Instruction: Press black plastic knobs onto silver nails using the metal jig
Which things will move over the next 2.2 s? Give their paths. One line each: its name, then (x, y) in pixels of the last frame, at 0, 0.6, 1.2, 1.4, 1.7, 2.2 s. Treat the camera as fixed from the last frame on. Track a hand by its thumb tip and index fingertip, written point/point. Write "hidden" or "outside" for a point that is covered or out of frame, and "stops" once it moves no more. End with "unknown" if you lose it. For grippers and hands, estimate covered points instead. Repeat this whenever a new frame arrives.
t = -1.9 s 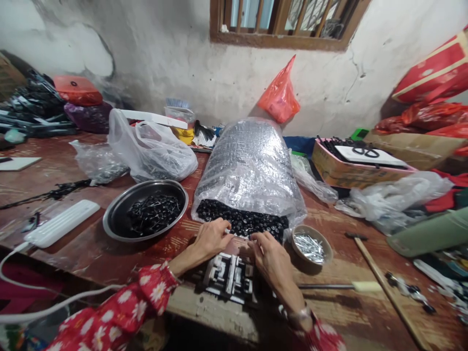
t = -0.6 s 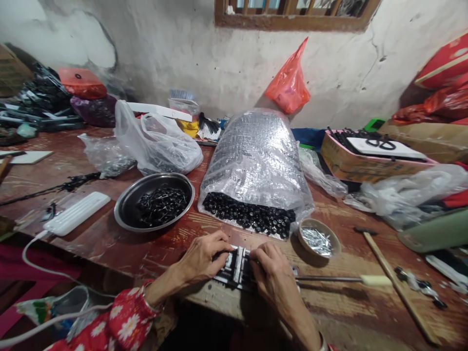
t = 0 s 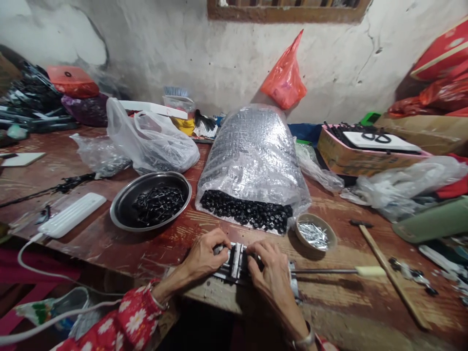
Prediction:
right hand: (253, 257)/(247, 255) (251, 253)/(247, 255) (313, 235)/(308, 233) (316, 235)/(312, 238) (319, 233)/(315, 236) (307, 236)/(304, 240)

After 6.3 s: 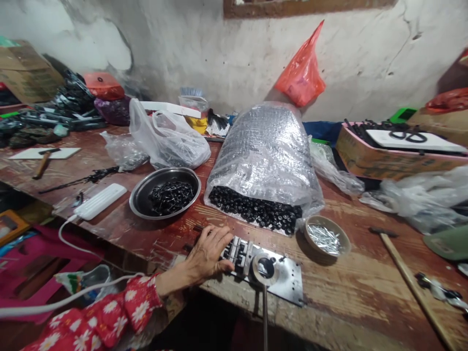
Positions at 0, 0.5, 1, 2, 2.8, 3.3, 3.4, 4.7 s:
metal jig lever with cream handle: hidden hidden (352, 310) (349, 279) (347, 276) stops
black plastic knob: hidden hidden hidden hidden hidden (234, 217) (229, 229) hidden
black plastic knob: hidden hidden hidden hidden hidden (270, 242) (265, 250) (255, 261)
left hand: (234, 270)/(234, 238) (224, 259)/(234, 251) (230, 259)/(235, 257) (177, 193)/(175, 189) (246, 217)/(249, 215) (232, 222)/(240, 217) (228, 232)/(236, 228) (227, 250)/(229, 250)

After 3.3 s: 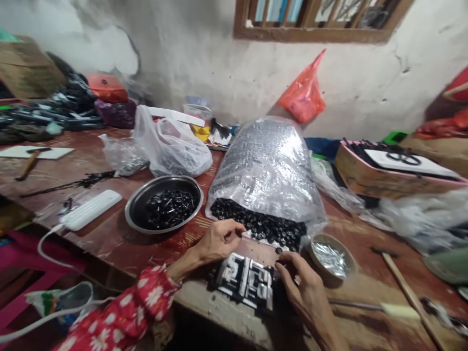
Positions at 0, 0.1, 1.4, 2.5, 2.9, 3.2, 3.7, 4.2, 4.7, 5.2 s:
black plastic knob: (239, 234) (234, 248) hidden hidden hidden hidden hidden hidden hidden hidden
black plastic knob: (278, 263) (273, 273) (262, 286) hidden hidden hidden hidden hidden hidden hidden
left hand: (236, 239)/(246, 234) (233, 251)/(242, 247) (232, 272)/(234, 271) (243, 247)/(249, 246) (230, 265)/(240, 267) (232, 264)/(243, 263) (233, 262)/(242, 262) (233, 274)/(240, 258) stops
right hand: (279, 264)/(279, 262) (279, 275)/(277, 271) (271, 290)/(264, 284) (281, 268)/(279, 263) (264, 273)/(260, 275) (263, 274)/(259, 275) (260, 271)/(260, 274) (302, 277)/(297, 272) (331, 259)/(325, 261) (337, 256)/(333, 259)

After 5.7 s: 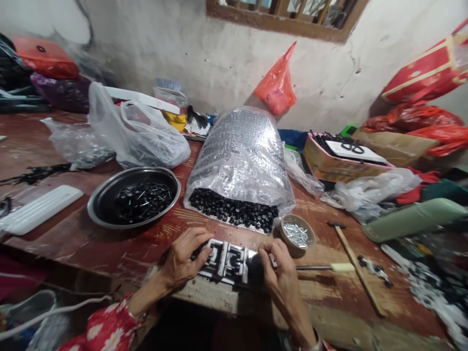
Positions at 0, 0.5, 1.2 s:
right hand: (263, 249)/(262, 255) (239, 252)/(233, 253) (236, 264)/(227, 263)

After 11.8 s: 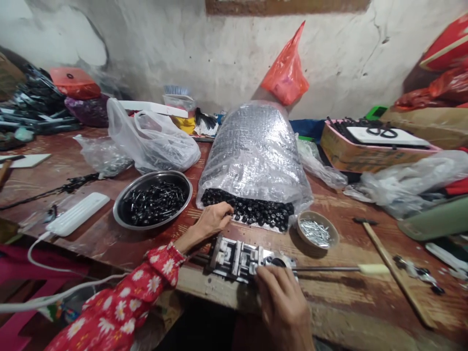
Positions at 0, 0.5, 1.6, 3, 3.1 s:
left hand: (229, 216)/(233, 215) (224, 245)/(226, 243) (226, 260)/(224, 261) (222, 261)/(226, 255) (222, 262)/(226, 255)
right hand: (261, 280)/(255, 270) (241, 219)/(237, 221) (253, 266)/(243, 264) (257, 315)/(250, 306) (257, 312)/(250, 306)

